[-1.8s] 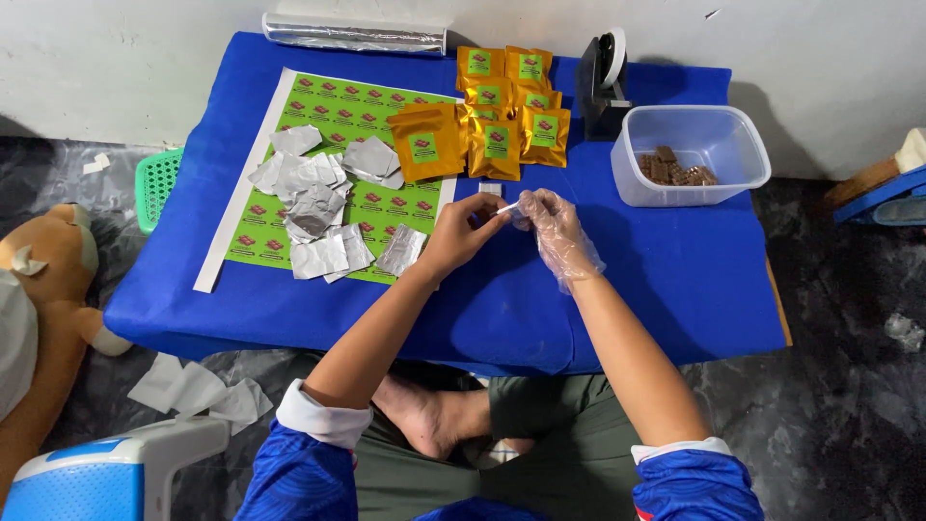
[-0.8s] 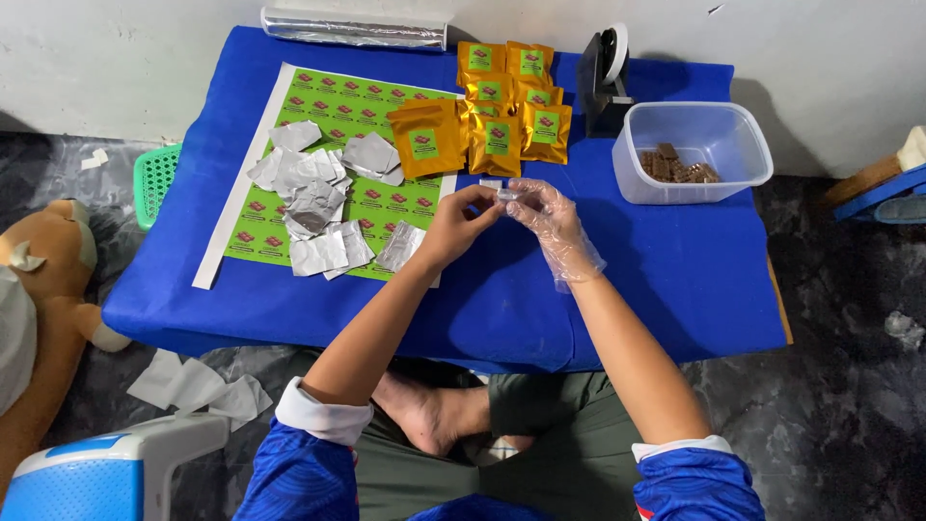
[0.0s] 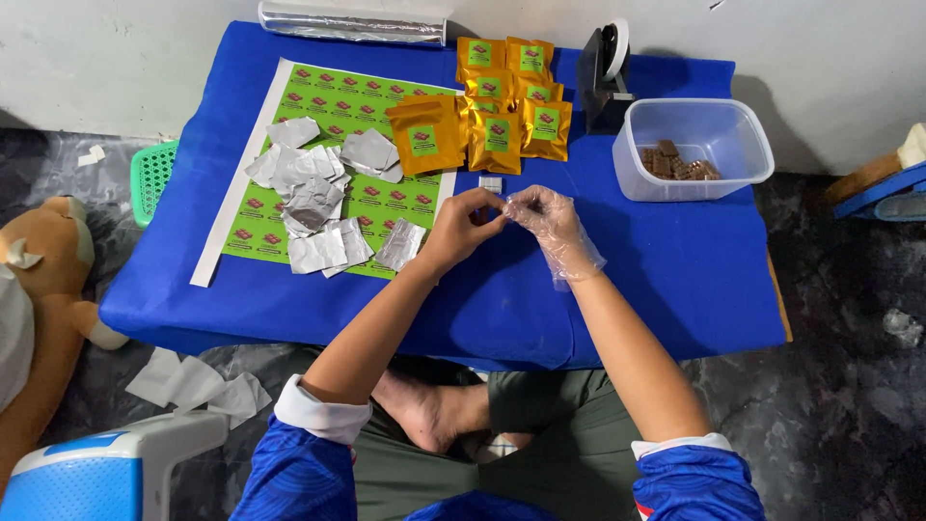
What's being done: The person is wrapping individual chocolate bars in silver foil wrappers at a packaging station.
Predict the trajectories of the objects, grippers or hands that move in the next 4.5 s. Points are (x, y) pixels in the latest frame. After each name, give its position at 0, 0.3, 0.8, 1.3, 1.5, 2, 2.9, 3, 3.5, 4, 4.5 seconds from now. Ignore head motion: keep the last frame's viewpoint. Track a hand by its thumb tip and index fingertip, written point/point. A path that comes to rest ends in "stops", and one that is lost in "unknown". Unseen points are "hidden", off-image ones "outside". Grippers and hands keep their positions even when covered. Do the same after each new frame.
small foil-wrapped chocolate bar: (508, 207) (512, 211) (513, 209) (515, 203) (515, 205) (515, 203) (498, 187) (498, 189) (510, 211) stops
right hand: (500, 209)/(511, 207) (510, 194)/(517, 210) (513, 187)/(523, 209) (526, 178)/(532, 204) (524, 179)/(531, 200) (528, 178)/(529, 201) (506, 203)/(513, 198) (508, 201)/(512, 197) (509, 199)/(518, 210) (521, 190)/(530, 216) (528, 182)/(526, 211)

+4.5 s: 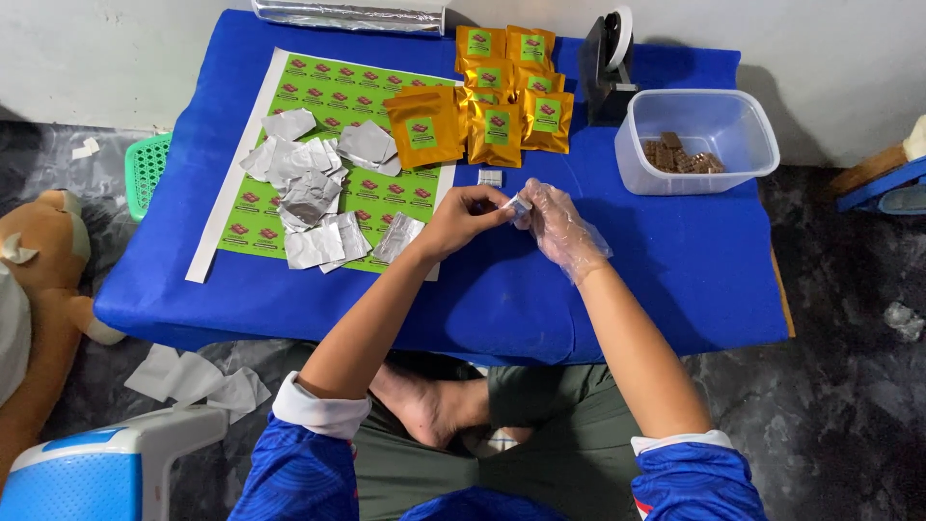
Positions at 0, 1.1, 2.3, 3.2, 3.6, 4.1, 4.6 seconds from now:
left hand: (513, 216)/(513, 211) (505, 206)/(505, 196) stops
right hand: (529, 175)/(527, 205) (514, 185)/(519, 197) (500, 197)/(502, 183) (520, 177)/(503, 185) (516, 180)/(496, 193) (515, 185)/(495, 195) (522, 183)/(502, 194)

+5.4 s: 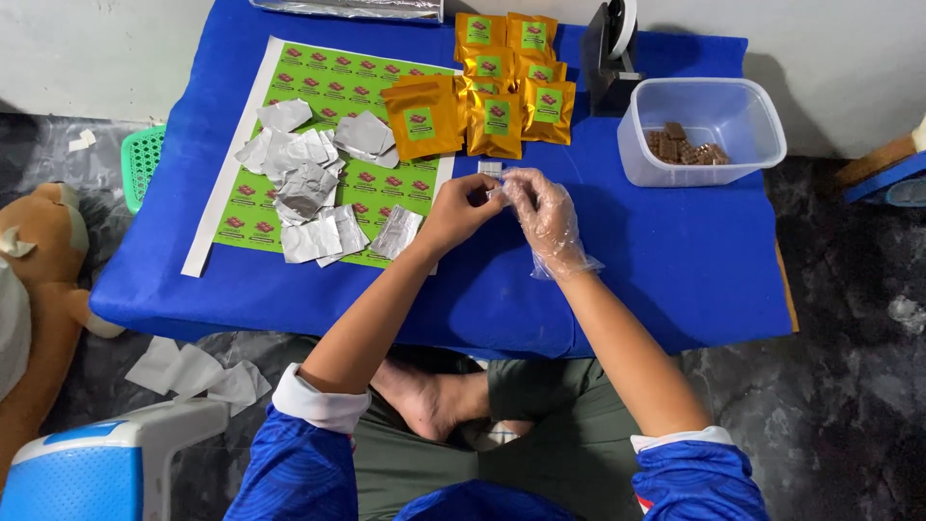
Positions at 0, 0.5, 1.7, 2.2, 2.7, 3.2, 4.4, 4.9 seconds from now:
left hand: (505, 199)/(500, 199) (502, 197)/(498, 192) (491, 180)/(492, 181) (494, 181)/(497, 179) (508, 195)/(510, 192) (504, 193)/(507, 192) (502, 186)/(501, 184) (498, 178)/(498, 174)
right hand: (509, 182)/(502, 182) (510, 183)/(515, 185) (488, 207)/(496, 155) (525, 175)/(516, 153) (518, 172)/(500, 180) (534, 168)/(505, 179) (509, 184)/(508, 179) (516, 195)/(512, 183)

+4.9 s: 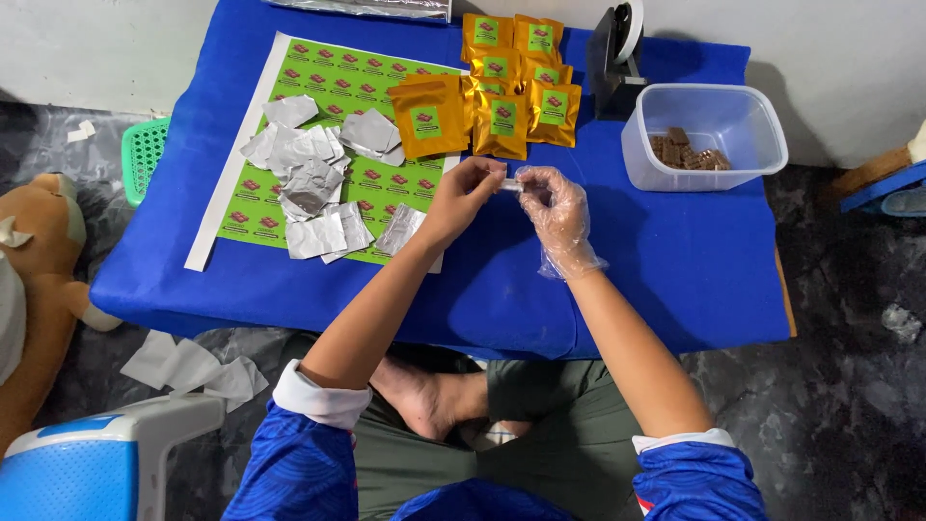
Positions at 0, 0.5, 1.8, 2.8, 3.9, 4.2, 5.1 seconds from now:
small foil-wrapped chocolate bar: (511, 184) (506, 174) (525, 162) stops
silver foil wrapper sheet: (401, 229) (401, 229) (401, 229) (411, 217) (522, 213) (530, 202) (518, 214)
left hand: (504, 174)/(505, 171) (496, 170)/(493, 160) (488, 175)/(503, 165) (432, 231)/(412, 194) (516, 201)/(510, 192) (527, 186)/(525, 192) (511, 189)/(519, 203)
right hand: (522, 192)/(519, 180) (512, 191)/(518, 167) (535, 176)/(536, 155) (568, 229)/(567, 212) (558, 204)/(548, 195) (539, 195)/(546, 203) (541, 191)/(538, 204)

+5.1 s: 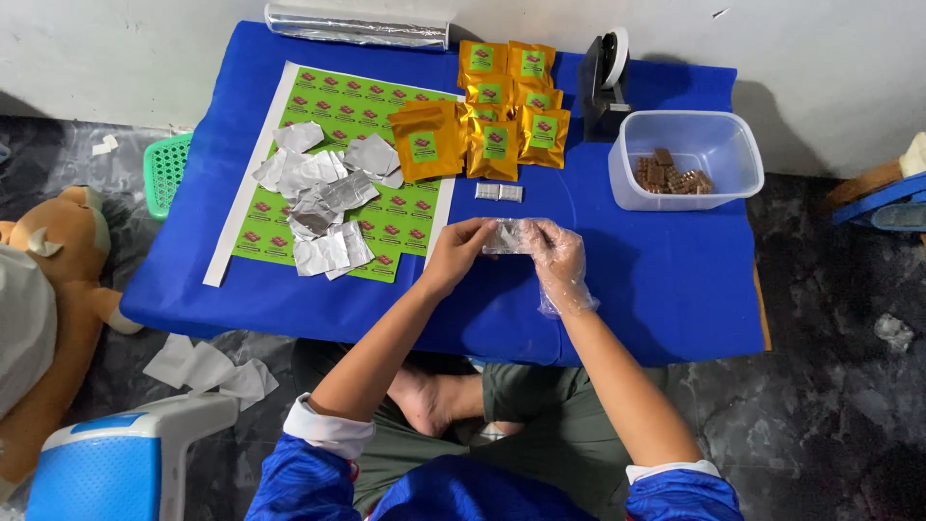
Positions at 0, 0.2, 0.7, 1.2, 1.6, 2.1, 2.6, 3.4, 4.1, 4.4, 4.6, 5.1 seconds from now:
small brown chocolate bar: hidden hidden hidden hidden hidden hidden hidden (555, 221) (499, 244) stops
left hand: (497, 220)/(505, 232) (482, 217)/(495, 228) (486, 221)/(498, 221) (484, 229)/(498, 226) (489, 228)/(504, 224) (490, 229)/(503, 223) (489, 231)/(502, 225) (481, 230)/(494, 225) (481, 232)/(495, 229) (481, 230)/(495, 229) (479, 236)/(496, 230) (476, 246)/(496, 237)
right hand: (524, 224)/(522, 234) (511, 236)/(516, 236) (584, 210)/(585, 207) (694, 163)/(683, 145) (676, 166)/(678, 153) (675, 166)/(679, 147) (675, 174)/(676, 150) (544, 242)/(555, 208) (495, 261)/(500, 229) (499, 257)/(504, 233) stops

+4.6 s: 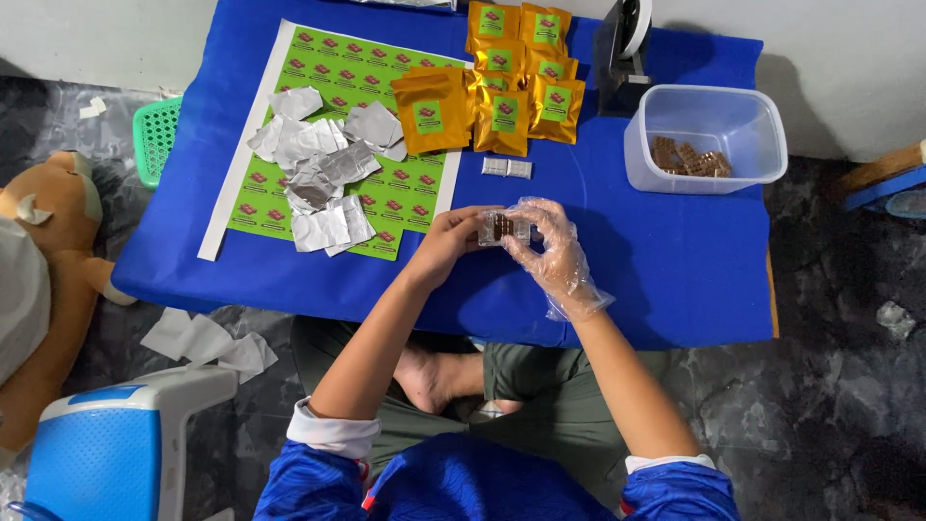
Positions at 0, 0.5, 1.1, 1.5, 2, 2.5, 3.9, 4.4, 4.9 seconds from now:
silver foil wrapper sheet: (502, 229) (505, 228) (514, 229) (513, 230) (498, 207) (511, 217) (511, 235) (513, 241) (523, 229)
left hand: (484, 217)/(501, 211) (480, 228)/(501, 218) (490, 230)/(502, 221) (494, 233)/(502, 219) (487, 210)/(485, 209) (502, 230)/(497, 220) (510, 242)/(509, 237) (512, 242)/(509, 239) (505, 224)/(503, 230)

